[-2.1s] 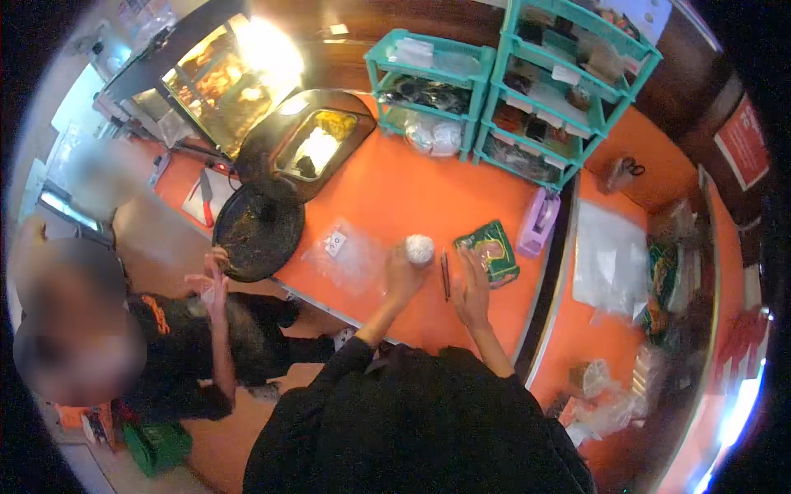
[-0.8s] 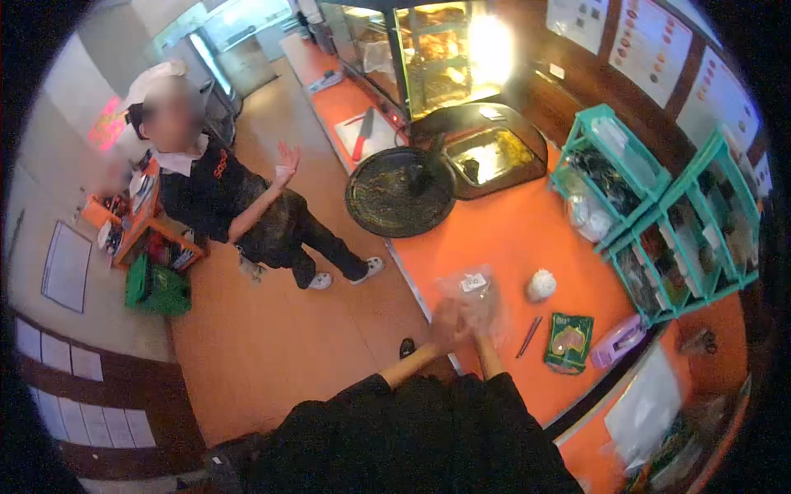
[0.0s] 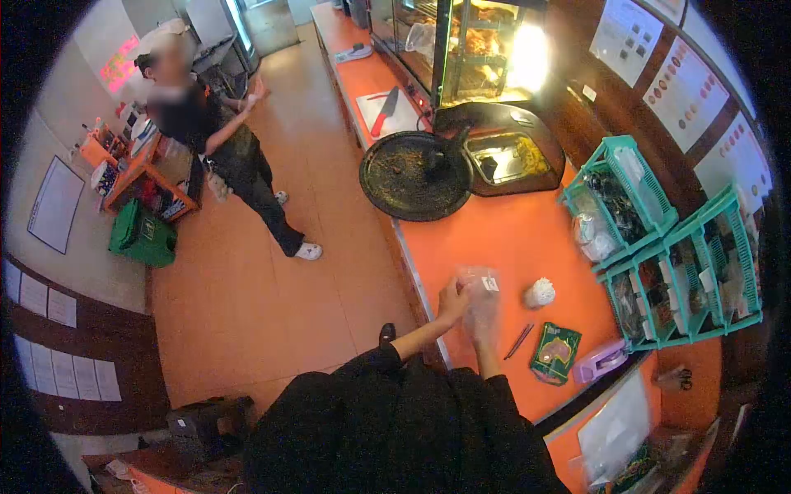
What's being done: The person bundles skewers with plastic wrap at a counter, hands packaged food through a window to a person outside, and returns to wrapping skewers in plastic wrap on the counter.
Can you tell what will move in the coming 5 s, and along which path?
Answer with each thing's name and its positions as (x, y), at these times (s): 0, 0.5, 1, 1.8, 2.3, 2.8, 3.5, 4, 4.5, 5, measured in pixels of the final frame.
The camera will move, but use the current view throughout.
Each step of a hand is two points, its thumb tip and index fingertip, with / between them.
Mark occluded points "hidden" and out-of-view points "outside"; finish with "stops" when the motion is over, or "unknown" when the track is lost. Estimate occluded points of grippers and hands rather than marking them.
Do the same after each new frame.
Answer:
clear plastic bag with white label: (481, 300) (484, 297) (487, 295) (496, 275) (488, 257) stops
bundle of white wrapped skewers: hidden hidden hidden (500, 288) (507, 303) (507, 320) (499, 354) (504, 358) stops
left hand: (469, 283)/(462, 285) (477, 281)/(472, 277) (472, 280)/(464, 275) (483, 257)/(471, 256) (466, 249)/(452, 254) (516, 328)/(516, 337) (510, 353)/(509, 367) (518, 354)/(512, 366) (523, 360)/(516, 370) (517, 371)/(517, 369)
right hand: (473, 290)/(481, 285) (484, 288)/(479, 278) (481, 285)/(480, 279) (494, 296)/(495, 291) (505, 310)/(505, 303) (495, 331)/(497, 331) (484, 363)/(504, 360) (487, 373)/(498, 366) (492, 372)/(497, 364) (485, 378)/(486, 374)

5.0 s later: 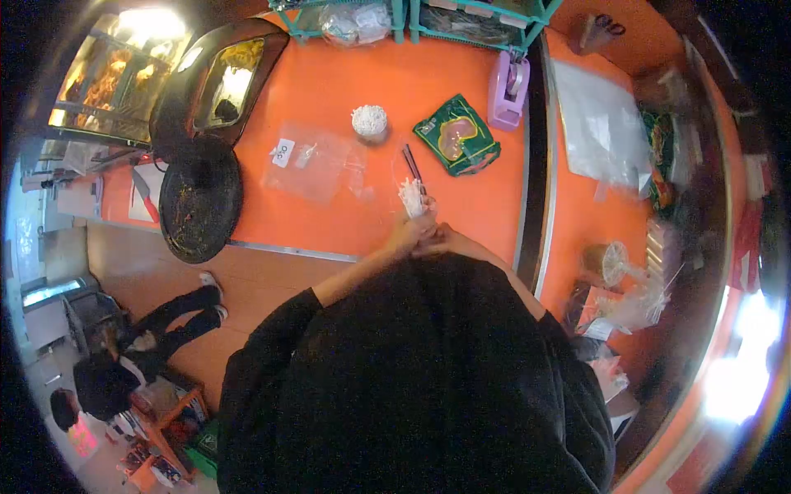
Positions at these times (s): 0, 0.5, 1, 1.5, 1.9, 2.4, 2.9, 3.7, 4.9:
bundle of white wrapped skewers: (417, 210) (427, 210) (433, 225) (434, 228) (435, 225) (431, 225) (420, 195) (390, 144) (376, 155)
left hand: (436, 209)/(434, 206) (446, 202)/(446, 205) (453, 216)/(456, 215) (453, 219)/(452, 225) (453, 222)/(460, 221) (451, 222)/(454, 224) (431, 167)/(437, 182) (371, 109)/(368, 143) (350, 124)/(383, 134)
right hand: (419, 251)/(419, 241) (434, 148)/(424, 145) (403, 177)/(386, 180) (413, 184)/(395, 190) (420, 165)/(407, 159) (445, 188)/(437, 191) (442, 185)/(451, 188) (444, 169)/(430, 166) (413, 143)/(419, 139)

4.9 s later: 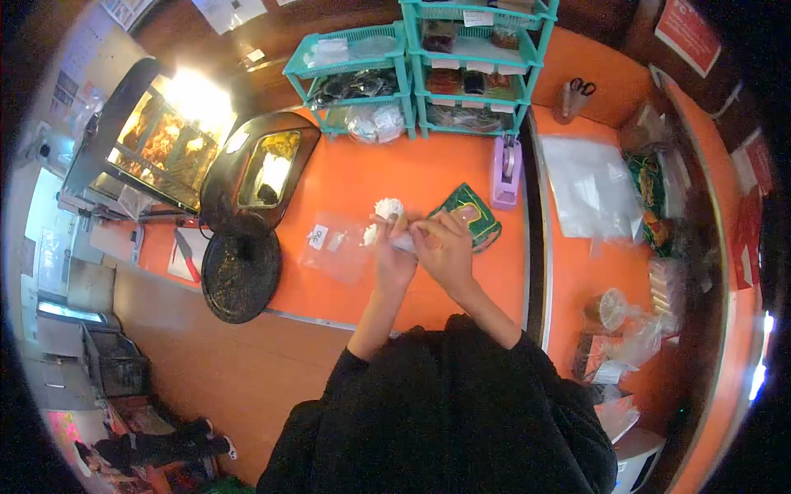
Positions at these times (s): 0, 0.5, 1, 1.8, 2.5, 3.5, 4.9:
bundle of white wrapped skewers: (392, 238) (379, 237) (384, 240) (382, 232) (378, 235) (404, 242) (369, 237)
left hand: (372, 214)/(396, 222) (349, 212)/(368, 227) (360, 217)/(383, 204) (348, 205)/(375, 226) (355, 206)/(370, 232) (398, 211)/(410, 226) (342, 212)/(357, 231)
right hand: (419, 228)/(423, 225) (419, 254)/(425, 255) (461, 224)/(468, 228) (410, 252)/(414, 227) (416, 246)/(415, 239) (419, 217)/(413, 211) (411, 241)/(412, 232)

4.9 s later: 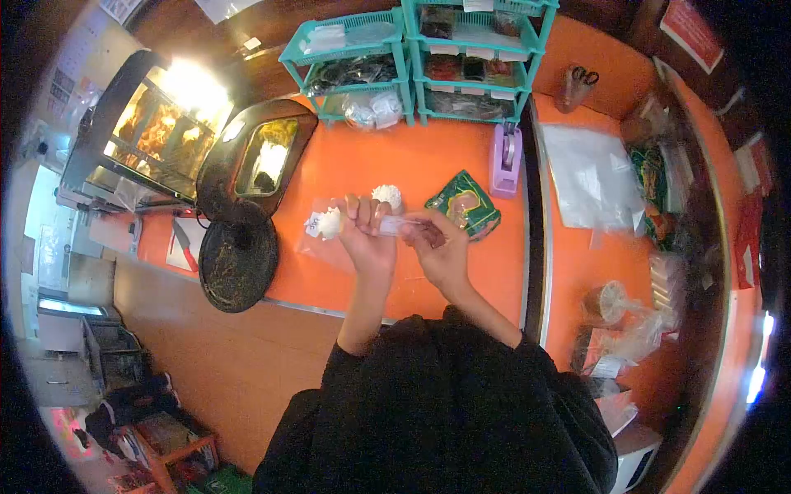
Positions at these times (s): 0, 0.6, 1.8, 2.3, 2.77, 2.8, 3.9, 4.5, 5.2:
bundle of white wrapped skewers: (363, 224) (394, 227) (406, 234) (367, 224) (369, 227) (369, 227) (425, 255) (434, 323) (425, 254)
left hand: (335, 198)/(350, 218) (392, 199)/(399, 215) (413, 217)/(421, 230) (349, 200)/(354, 207) (348, 200)/(361, 217) (351, 201)/(360, 218) (443, 248)/(444, 261) (456, 290)/(459, 306) (440, 256)/(436, 246)
right hand: (406, 228)/(407, 218) (451, 217)/(450, 209) (421, 202)/(415, 198) (404, 241)/(406, 218) (405, 233)/(408, 226) (406, 232)/(409, 225) (451, 227)/(445, 217) (405, 281)/(388, 289) (399, 228)/(407, 224)

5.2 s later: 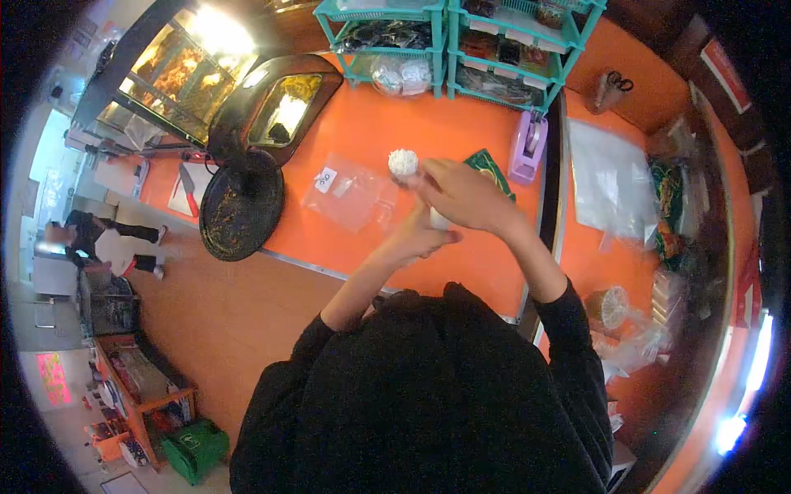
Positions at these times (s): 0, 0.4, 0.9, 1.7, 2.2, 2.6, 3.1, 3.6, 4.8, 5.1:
bundle of white wrapped skewers: (439, 220) (421, 245) (400, 271) (399, 256) (394, 255) (406, 265) (415, 248) (444, 203) (415, 193) (417, 193)
small cup of white wrapped skewers: (403, 167) (403, 167) (403, 167) (403, 167) (403, 167) (403, 167) (403, 167) (403, 167) (408, 192) (410, 191)
left hand: (454, 226)/(450, 215) (433, 259)/(433, 228) (421, 283)/(414, 254) (402, 261)/(392, 263) (381, 244)/(378, 263) (404, 255)/(393, 257) (414, 235)/(402, 242) (410, 174)/(391, 140) (418, 195)/(407, 175) (418, 195)/(407, 171)
right hand: (417, 187)/(425, 186) (400, 217)/(419, 235) (398, 248)/(408, 251) (403, 229)/(415, 243) (394, 231)/(406, 246) (405, 268)/(396, 264) (407, 252)/(409, 262) (441, 211)/(441, 220) (427, 208)/(434, 199) (430, 208)/(435, 205)

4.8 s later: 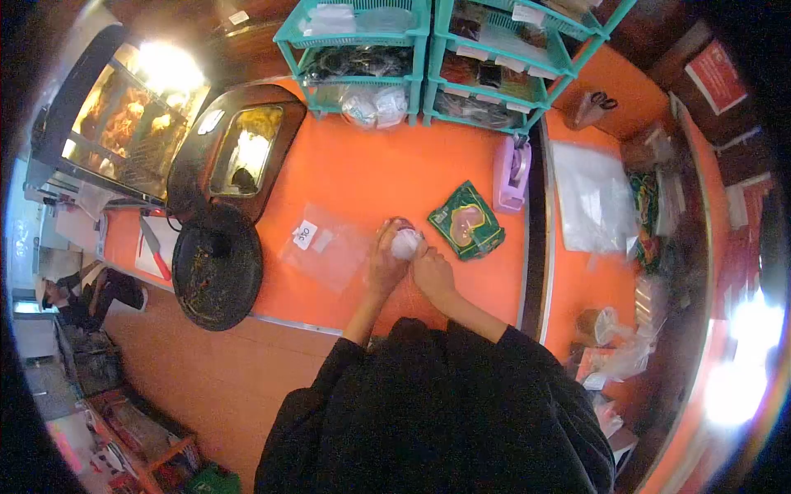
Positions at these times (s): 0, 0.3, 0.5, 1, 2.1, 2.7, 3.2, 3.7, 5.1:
small cup of white wrapped skewers: (399, 242) (401, 242) (400, 242) (398, 242) (395, 241) (398, 238) (391, 233) (393, 231) (379, 207)
left hand: (411, 247)/(399, 229) (412, 248)/(400, 226) (411, 249)/(400, 228) (408, 251)/(400, 230) (408, 250)/(403, 232) (417, 237)/(393, 215) (409, 234)/(385, 212) (412, 239)/(388, 213) (413, 307)/(397, 284)
right hand: (421, 258)/(427, 248) (423, 257)/(428, 253) (421, 257)/(426, 254) (414, 259)/(419, 255) (408, 257)/(408, 250) (396, 236)/(410, 224) (391, 217)/(394, 187) (391, 239)/(396, 200) (415, 259)/(407, 253)

